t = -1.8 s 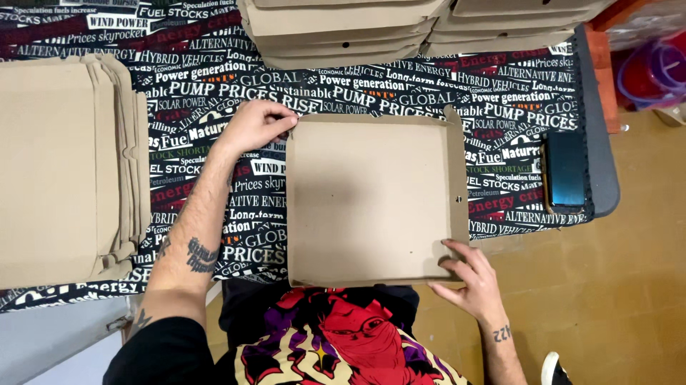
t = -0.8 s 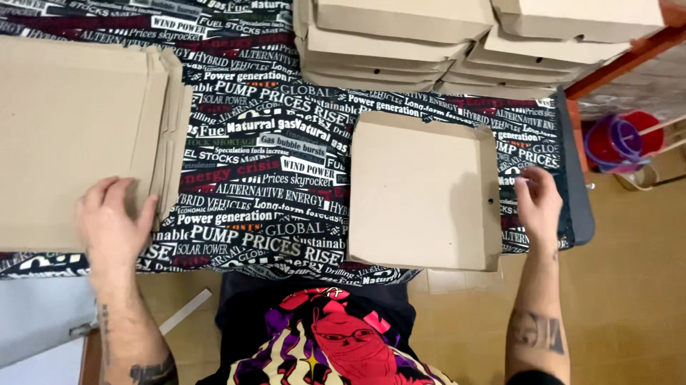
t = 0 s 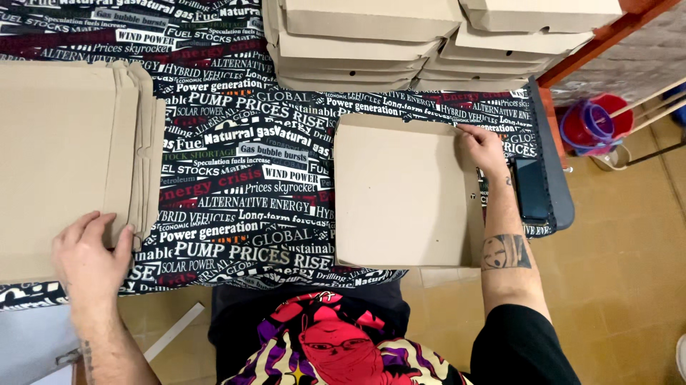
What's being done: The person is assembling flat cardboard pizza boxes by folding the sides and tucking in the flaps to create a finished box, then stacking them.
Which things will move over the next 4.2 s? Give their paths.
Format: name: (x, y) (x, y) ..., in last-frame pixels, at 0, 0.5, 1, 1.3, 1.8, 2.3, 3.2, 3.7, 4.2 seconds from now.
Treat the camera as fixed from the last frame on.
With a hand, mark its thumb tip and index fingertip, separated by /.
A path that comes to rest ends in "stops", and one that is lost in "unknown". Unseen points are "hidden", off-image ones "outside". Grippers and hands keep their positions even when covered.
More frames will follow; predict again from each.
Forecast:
brown cardboard pizza box lid: (408, 192) (405, 195) (435, 178) (443, 178) (438, 182) (433, 179) stops
brown cardboard pizza box base: (43, 169) (3, 168) outside outside outside (158, 190) (248, 186) (244, 183) (251, 183)
left hand: (129, 228)/(112, 216) (108, 224)/(107, 222) (111, 225)/(105, 231) (106, 224)/(97, 223) (76, 240)/(87, 237) (220, 263)/(232, 244) (159, 276)/(164, 270) (190, 280)/(192, 277) (219, 280)/(210, 260)
right hand: (469, 136)/(458, 126) (377, 266)/(377, 236) (418, 251)/(417, 243) (417, 254)/(424, 234) (382, 260)/(381, 247) (299, 267)/(295, 229) (286, 284)/(280, 262) (303, 255)/(291, 251) (302, 264)/(290, 260)

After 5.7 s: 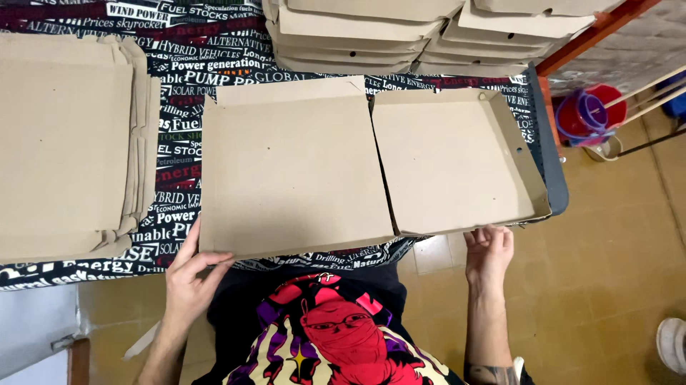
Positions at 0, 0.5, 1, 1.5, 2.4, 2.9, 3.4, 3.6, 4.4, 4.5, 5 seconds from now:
brown cardboard pizza box lid: (456, 160) (465, 160) (488, 128) (468, 128) (449, 131) (349, 146) (330, 149) (325, 160) (321, 164) (321, 164) (315, 169)
brown cardboard pizza box base: (295, 171) (301, 167) (322, 165) (323, 167) (333, 171) (283, 172) (274, 182) (290, 243) hidden hidden hidden
left hand: (230, 260)/(231, 256) (241, 259)/(240, 258) (268, 248)/(268, 247) (246, 125)/(228, 107) (273, 97)/(276, 94) (260, 147)/(245, 122) (266, 97)/(263, 85) (263, 100)/(265, 95) (261, 94)/(250, 80) (259, 97)/(249, 79) (253, 100)/(253, 90)
right hand: (489, 229)/(495, 238) (502, 212)/(493, 209) (498, 217)/(515, 207) (462, 213)/(488, 202) (435, 223)/(465, 209) (351, 234)/(365, 210) (330, 236)/(339, 211) (307, 237)/(310, 212) (300, 252)/(294, 226) (298, 256)/(292, 227) (286, 251)/(281, 232)

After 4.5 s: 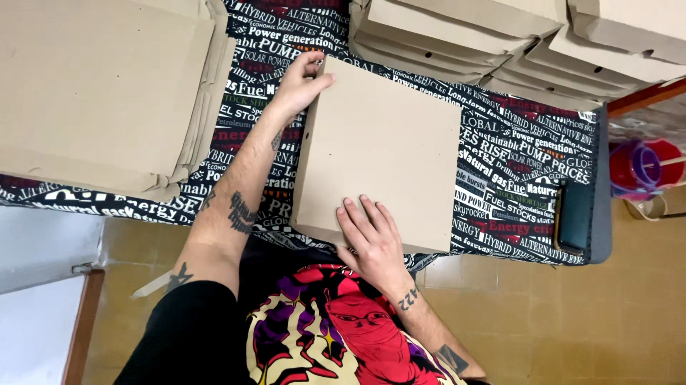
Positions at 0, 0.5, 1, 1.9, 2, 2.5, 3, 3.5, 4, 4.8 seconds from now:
brown cardboard pizza box lid: (379, 156) (373, 159) (371, 157) (397, 160) (425, 123) outside outside outside outside outside
brown cardboard pizza box lid: (105, 83) (105, 83) (105, 83) (105, 83) (105, 83) (105, 83) (105, 83) (105, 83) (105, 83) (68, 70)
left hand: (331, 77)/(324, 56) (326, 78)/(326, 69) (315, 170)/(297, 127) (305, 208)/(322, 196) (320, 177)/(335, 168) (396, 48)/outside outside outside (395, 108)/(395, 70) (162, 140)/(161, 150)
right hand: (336, 241)/(339, 211) (327, 233)/(327, 214) (323, 243)/(329, 212) (464, 247)/(470, 227) (494, 230)/(501, 207) (565, 107)/(571, 90) (459, 183)/(468, 168) (457, 181)/(463, 168) (455, 181)/(463, 168) (451, 181)/(458, 169)

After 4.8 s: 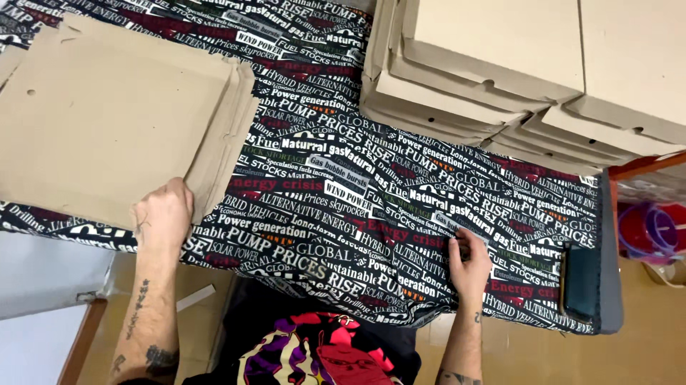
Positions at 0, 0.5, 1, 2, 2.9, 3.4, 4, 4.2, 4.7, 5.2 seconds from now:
brown cardboard pizza box lid: (113, 123) (259, 185) (368, 237) (430, 229) (403, 252) (402, 253) (404, 234) (415, 237) (439, 236) (430, 234)
left hand: (184, 188)/(181, 198) (302, 271)/(301, 277) (368, 340)/(359, 337) (356, 294)/(364, 275) (307, 288)/(309, 282) (307, 284)/(308, 281) (329, 295)/(327, 288) (376, 317)/(366, 314) (394, 326)/(407, 311) (311, 231)/(327, 229)
right hand: (453, 240)/(460, 229) (418, 255)/(429, 232) (385, 333)/(396, 328) (384, 303)/(392, 300) (497, 226)/(499, 210) (500, 220)/(486, 212) (517, 242)/(524, 227) (479, 282)/(473, 275) (455, 310)/(459, 311) (488, 306)/(481, 286)

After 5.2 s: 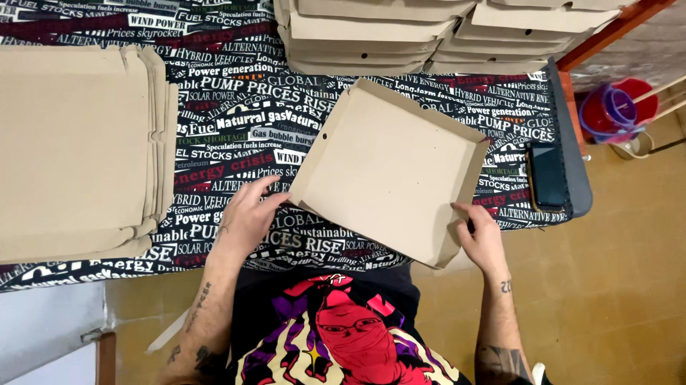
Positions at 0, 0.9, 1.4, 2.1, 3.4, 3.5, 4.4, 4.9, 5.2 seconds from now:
brown cardboard pizza box lid: (390, 171) (395, 163) (400, 162) (432, 164) (451, 162) stops
brown cardboard pizza box base: (56, 152) (56, 152) (56, 152) (56, 152) (192, 199) (226, 200) (226, 198) (240, 155) (233, 153)
left hand: (272, 203)/(287, 196) (307, 203)/(303, 200) (319, 204)/(318, 205) (277, 196)/(274, 183) (274, 257)/(272, 221) (290, 270)/(299, 241) (273, 322)/(282, 305) (240, 259)/(236, 259) (224, 255)/(221, 259)
right hand: (463, 224)/(453, 207) (466, 210)/(463, 189) (468, 208)/(467, 187) (413, 237)/(409, 220) (338, 188)/(350, 159) (343, 165)/(354, 146) (353, 154)/(339, 149) (375, 155)/(366, 153) (373, 156)/(365, 154)

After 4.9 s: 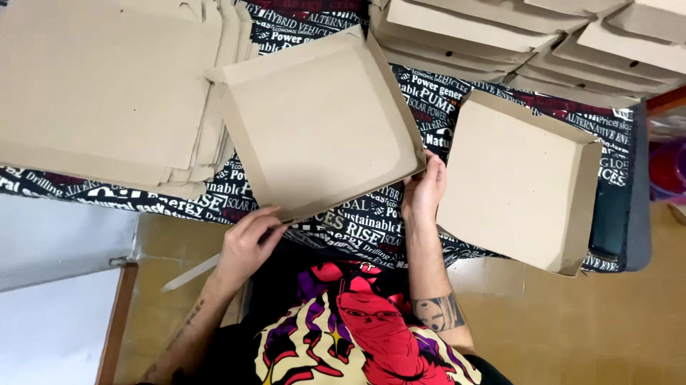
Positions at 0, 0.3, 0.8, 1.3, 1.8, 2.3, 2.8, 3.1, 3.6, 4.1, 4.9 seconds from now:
brown cardboard pizza box lid: (518, 182) (518, 182) (518, 182) (518, 182) (518, 182) (518, 182) (518, 182) (518, 182) (518, 182) (519, 183) (555, 161)
brown cardboard pizza box base: (319, 126) (314, 123) (316, 133) (334, 148) (331, 142) (329, 141) (342, 137) (350, 135) (360, 133) (378, 140) (398, 148)
left hand: (288, 226)/(284, 226) (276, 219)/(271, 222) (287, 229)/(283, 224) (286, 236)/(277, 241) (369, 267)/(369, 252) (202, 179)/(205, 171) (252, 190)/(254, 187) (263, 198)/(267, 194) (278, 205)/(278, 189) (283, 208)/(282, 207) (312, 209)/(309, 207)
right hand: (436, 157)/(426, 153) (434, 158)/(425, 154) (425, 172)/(423, 171) (398, 219)/(435, 183) (387, 205)/(418, 172) (341, 252)/(336, 230) (374, 240)/(355, 230) (381, 237)/(365, 228) (429, 249)/(430, 241) (514, 254)/(497, 259) (505, 236)/(532, 223)

